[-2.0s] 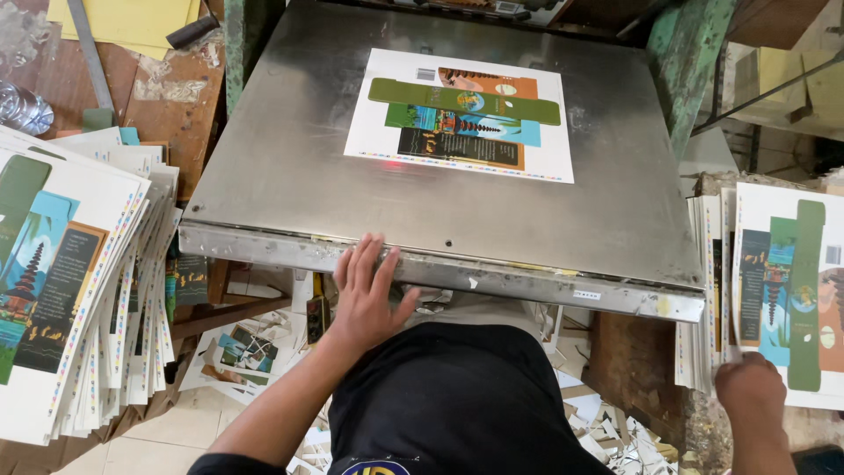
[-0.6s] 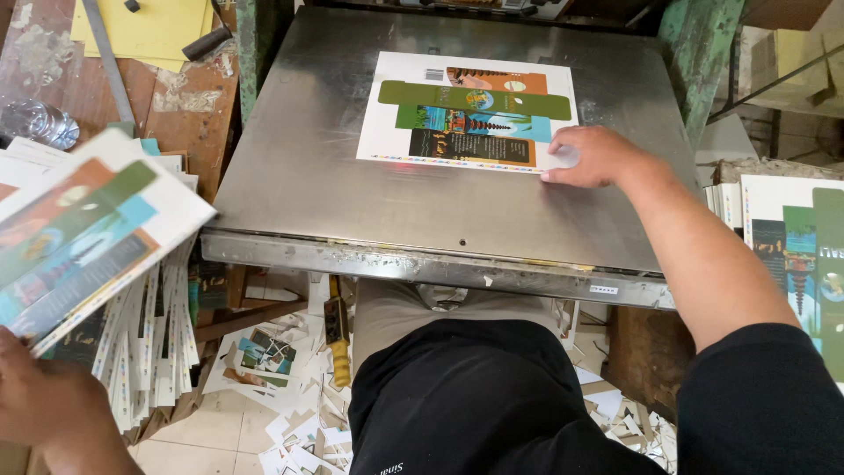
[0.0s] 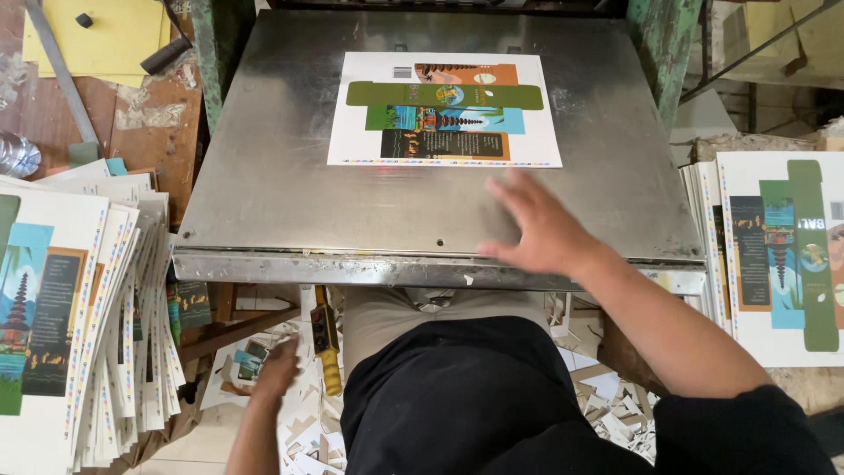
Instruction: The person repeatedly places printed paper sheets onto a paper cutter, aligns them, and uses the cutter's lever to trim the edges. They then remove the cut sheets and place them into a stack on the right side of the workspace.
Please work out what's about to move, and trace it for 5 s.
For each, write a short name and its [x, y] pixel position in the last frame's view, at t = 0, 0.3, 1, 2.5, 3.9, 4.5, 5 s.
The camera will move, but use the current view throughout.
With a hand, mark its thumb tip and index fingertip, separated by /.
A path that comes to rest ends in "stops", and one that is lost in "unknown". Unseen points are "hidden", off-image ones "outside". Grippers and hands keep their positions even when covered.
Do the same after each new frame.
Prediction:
printed packaging sheet: [444, 111] [446, 110] [428, 112] hidden [234, 249] [25, 314] [25, 314]
printed packaging sheet: [794, 257] [794, 257] [792, 249] [785, 256] [426, 94] hidden hidden
printed packaging sheet: hidden hidden hidden hidden [757, 240] [779, 262] [779, 260]
yellow-handled lever: [324, 336] [336, 336] [343, 328] [303, 337] stops
left hand: [290, 332]/[288, 340] [323, 322]/[336, 334] [319, 330]/[332, 345] [401, 305]/[385, 282] [186, 348]/[202, 308] [181, 305]/[121, 307] [424, 264]/[408, 220]
right hand: [485, 258]/[489, 184] [524, 169]/[562, 105] outside [712, 312]/[735, 315] [512, 152]/[528, 103] [686, 314]/[721, 326] [699, 316]/[722, 322]

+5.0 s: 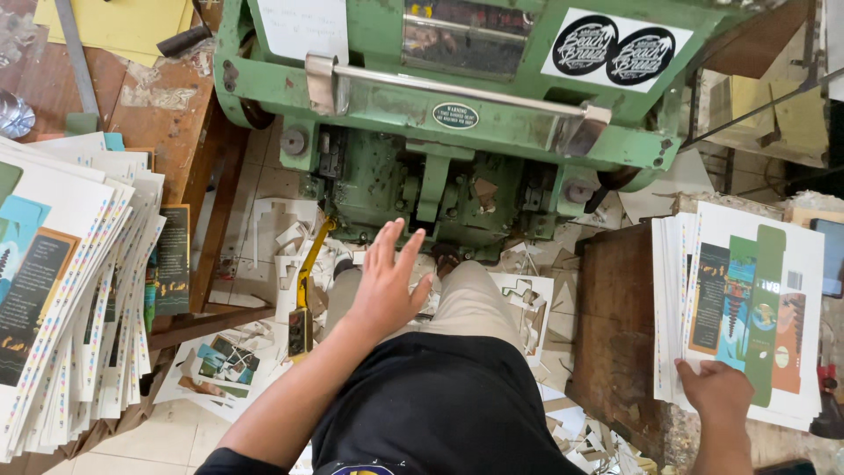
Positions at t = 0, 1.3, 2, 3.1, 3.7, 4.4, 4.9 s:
printed packaging sheet: hidden [41, 198] [3, 280] [3, 280] hidden hidden hidden
printed packaging sheet: [757, 311] hidden hidden [346, 255] outside stops
printed packaging sheet: hidden [759, 291] [758, 306] [450, 120] hidden hidden [365, 146]
printed packaging sheet: hidden hidden hidden [747, 284] [756, 311] [791, 292] [508, 150]
left hand: [428, 274]/[418, 229] [11, 315]/[8, 302] [353, 251]/[332, 216] [283, 343]/[308, 299] [116, 308]/[40, 313] [460, 256]/[461, 221] [441, 241]/[425, 190]
right hand: [678, 357]/[699, 365] [597, 139]/[620, 98] [698, 357]/[703, 366] [525, 190]/[527, 161] [684, 322]/[707, 344] [777, 375]/[767, 395] [594, 250]/[592, 230]

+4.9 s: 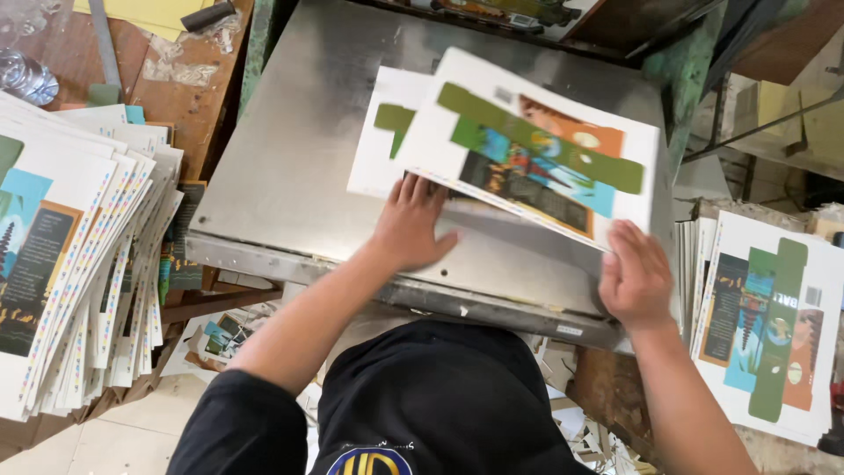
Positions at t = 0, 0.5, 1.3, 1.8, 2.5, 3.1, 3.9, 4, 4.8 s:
printed packaging sheet: [393, 135] [201, 194] [31, 246] [31, 246] [31, 246] hidden hidden hidden hidden
printed packaging sheet: [534, 148] [489, 80] hidden hidden [354, 240] [22, 242] hidden hidden hidden
printed packaging sheet: [765, 323] [765, 323] [777, 328] outside [478, 111] [500, 97] [533, 76] stops
printed packaging sheet: hidden hidden hidden [770, 316] [770, 316] [775, 331] [790, 322] [789, 322] [778, 323]
left hand: [460, 235]/[446, 183] [164, 291]/[174, 259] [362, 245]/[340, 206] [494, 196]/[492, 158] [283, 318]/[305, 278] [160, 276]/[105, 268] [433, 139]/[403, 77] [420, 160]/[385, 108] [421, 306]/[396, 268]
right hand: [616, 255]/[615, 234] [578, 158]/[601, 118] [706, 376]/[710, 384] [832, 387]/[819, 396] [550, 185]/[553, 155] [685, 337]/[711, 372] [697, 372]/[722, 378] [696, 372]/[718, 378] [695, 380]/[715, 373]

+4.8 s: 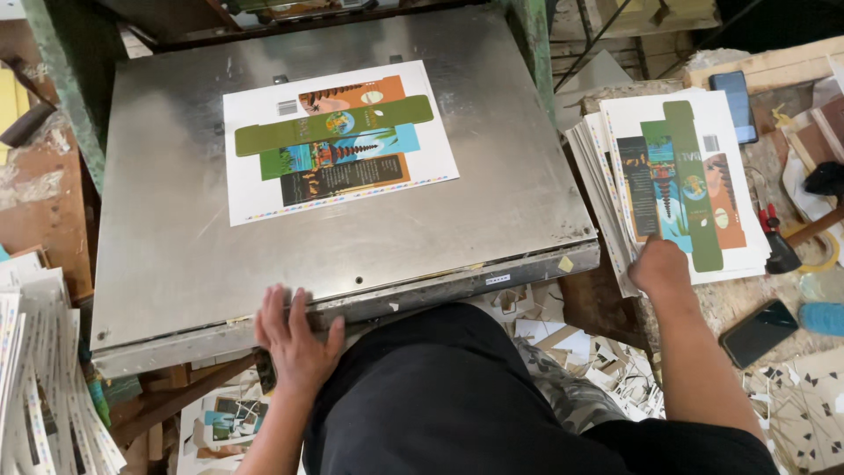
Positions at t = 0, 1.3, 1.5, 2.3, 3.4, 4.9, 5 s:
printed packaging sheet: [338, 140] [330, 153] [329, 158] [255, 172] outside outside outside
printed packaging sheet: [679, 185] [684, 182] [717, 150] [374, 161] [300, 146] [268, 86] [268, 86]
left hand: [340, 319]/[300, 294] [351, 251]/[309, 212] [350, 252]/[310, 218] [353, 264]/[314, 233] outside [251, 360]/[233, 370] [254, 354]/[227, 358]
right hand: [637, 267]/[651, 253] [672, 243]/[667, 248] [726, 207]/[715, 240] [483, 216]/[480, 191] [419, 190]/[421, 129] [468, 257]/[471, 202] [556, 220]/[579, 187]

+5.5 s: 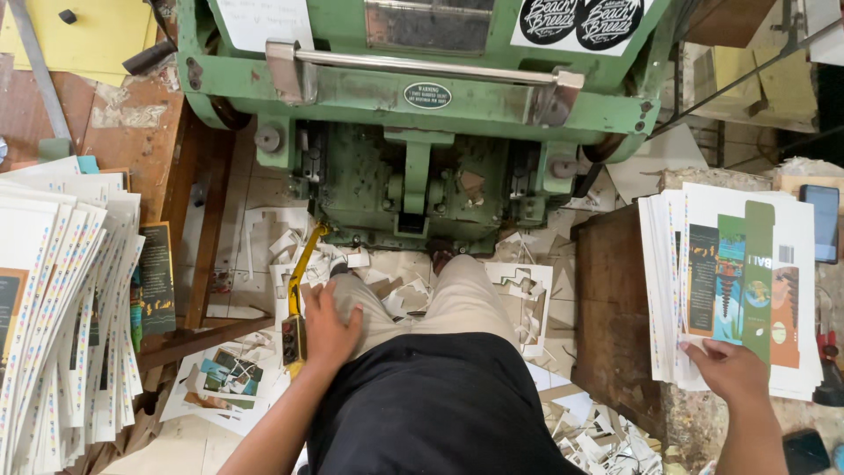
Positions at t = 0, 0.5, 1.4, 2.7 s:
printed packaging sheet: hidden hidden [331, 273] outside
printed packaging sheet: [749, 288] [751, 288] [422, 133] hidden
left hand: [359, 308]/[332, 282] [408, 298]/[395, 262] [276, 359]/[294, 321] [413, 271]/[408, 235]
right hand: [680, 341]/[703, 347] [717, 346]/[709, 362] [504, 195]/[497, 172] [743, 351]/[732, 374]

